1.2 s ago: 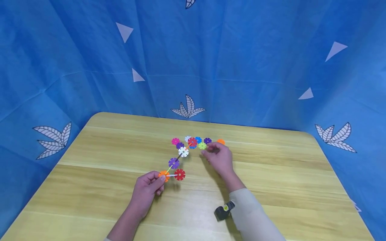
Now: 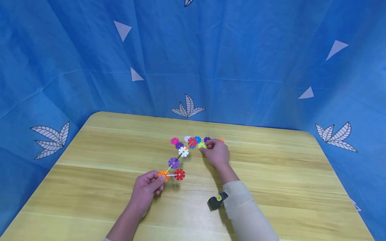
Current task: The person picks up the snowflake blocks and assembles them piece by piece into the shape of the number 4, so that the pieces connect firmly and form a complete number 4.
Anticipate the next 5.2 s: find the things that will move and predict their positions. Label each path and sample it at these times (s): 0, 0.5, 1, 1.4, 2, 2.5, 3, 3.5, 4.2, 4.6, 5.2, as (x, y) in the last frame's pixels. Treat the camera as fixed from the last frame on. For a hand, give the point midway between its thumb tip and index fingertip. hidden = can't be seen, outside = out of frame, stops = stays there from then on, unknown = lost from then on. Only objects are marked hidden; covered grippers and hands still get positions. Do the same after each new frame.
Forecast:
multicolored snowflake block assembly: (174, 163) (175, 164) (177, 164) (181, 165) (184, 165) stops
yellow-green snowflake block: (202, 145) (203, 147) (204, 154) (205, 160) (204, 168) (202, 177) stops
left hand: (167, 179) (169, 179) (170, 179) (174, 179) (178, 179) (179, 179) (179, 180) (179, 181) stops
right hand: (204, 146) (206, 149) (207, 154) (209, 161) (208, 171) (205, 178) (204, 179) stops

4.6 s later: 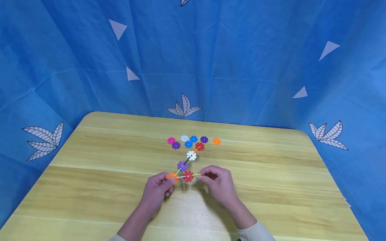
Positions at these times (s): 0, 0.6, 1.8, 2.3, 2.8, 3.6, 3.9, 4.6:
multicolored snowflake block assembly: (182, 166) (182, 167) (184, 165) (184, 166) (185, 163) (185, 162) (183, 162) (173, 157)
yellow-green snowflake block: (196, 175) (196, 175) (199, 174) (198, 174) (199, 173) (198, 174) (196, 174) (188, 169)
left hand: (176, 182) (175, 183) (177, 180) (177, 182) (178, 178) (192, 179) (194, 177) (185, 172)
right hand: (199, 176) (198, 177) (200, 175) (200, 176) (200, 175) (200, 174) (199, 175) (197, 167)

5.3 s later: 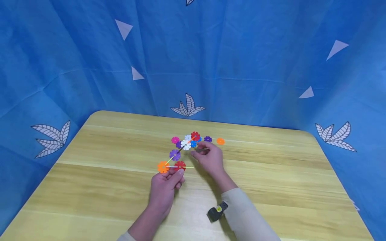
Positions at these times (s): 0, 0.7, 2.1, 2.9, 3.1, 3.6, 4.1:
blue snowflake block: (193, 144) (194, 144) (193, 145) (194, 145) (194, 147) (196, 151) (200, 158)
right hand: (195, 148) (194, 147) (196, 147) (195, 147) (196, 148) (197, 153) (200, 160)

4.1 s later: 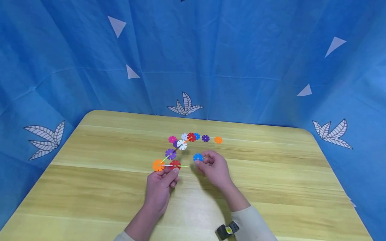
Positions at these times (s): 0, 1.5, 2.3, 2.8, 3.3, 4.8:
multicolored snowflake block assembly: (170, 154) (181, 157) (182, 159) (184, 161) (181, 159) (186, 158)
yellow-green snowflake block: (183, 166) (192, 170) (194, 171) (195, 173) (193, 171) (199, 172)
blue snowflake block: (198, 158) (201, 173) (202, 173) (202, 175) (201, 172) (207, 173)
left hand: (179, 170) (187, 174) (190, 175) (192, 176) (191, 175) (195, 176)
right hand: (198, 160) (203, 173) (204, 172) (204, 174) (209, 162) unknown

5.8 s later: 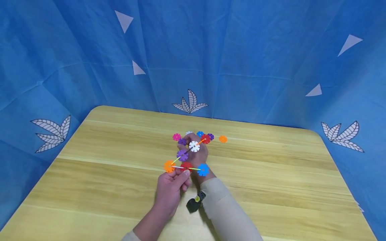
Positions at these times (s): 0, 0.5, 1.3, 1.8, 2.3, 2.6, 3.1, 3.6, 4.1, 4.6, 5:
multicolored snowflake block assembly: (182, 155) (170, 153) (162, 154) (162, 155) (165, 157) (166, 158) (167, 159) (165, 157) (156, 155) (147, 155) (145, 155)
yellow-green snowflake block: (195, 169) (183, 165) (175, 166) (175, 168) (178, 170) (178, 171) (179, 171) (178, 168) (169, 166) (161, 167) (158, 167)
blue snowflake block: (203, 170) (192, 166) (183, 166) (182, 168) (185, 170) (186, 172) (187, 172) (185, 170) (178, 167) (170, 166) (166, 167)
purple snowflake block: (182, 142) (191, 144) (203, 158) (201, 169) (197, 173) (197, 173) (197, 174) (194, 170) (186, 168) (178, 167) (175, 167)
left hand: (191, 173) (181, 170) (173, 170) (172, 172) (175, 173) (175, 174) (177, 175) (176, 174) (168, 172) (160, 171) (156, 172)
right hand: (183, 142) (191, 145) (206, 159) (204, 172) (201, 175) (200, 175) (198, 175) (197, 173) (191, 162) (180, 147) (174, 138)

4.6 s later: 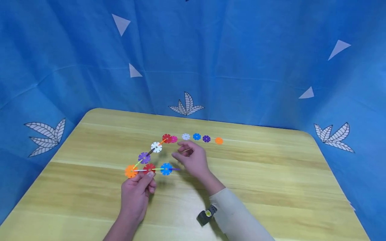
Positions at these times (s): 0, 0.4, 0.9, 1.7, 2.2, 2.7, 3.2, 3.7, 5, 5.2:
multicolored snowflake block assembly: (144, 158) (142, 158) (141, 158) (140, 158) (140, 159) (140, 158) (139, 157) (142, 154) (150, 149) (151, 150)
yellow-green snowflake block: (158, 169) (155, 169) (154, 169) (154, 170) (153, 170) (153, 170) (153, 168) (155, 166) (162, 161) (163, 161)
blue snowflake block: (166, 169) (163, 169) (163, 169) (162, 170) (162, 170) (162, 170) (161, 168) (163, 166) (170, 161) (171, 161)
purple snowflake block: (175, 169) (172, 169) (172, 169) (171, 170) (171, 170) (171, 170) (170, 168) (172, 166) (179, 161) (180, 162)
pink snowflake block: (174, 139) (174, 139) (173, 139) (173, 139) (173, 139) (173, 140) (174, 143) (182, 151) (190, 165) (190, 165)
left hand: (157, 174) (153, 175) (152, 174) (151, 175) (150, 175) (151, 174) (150, 172) (152, 170) (160, 165) (161, 165)
right hand: (177, 149) (171, 140) (172, 139) (174, 138) (175, 140) (174, 142) (175, 147) (184, 154) (192, 165) (192, 165)

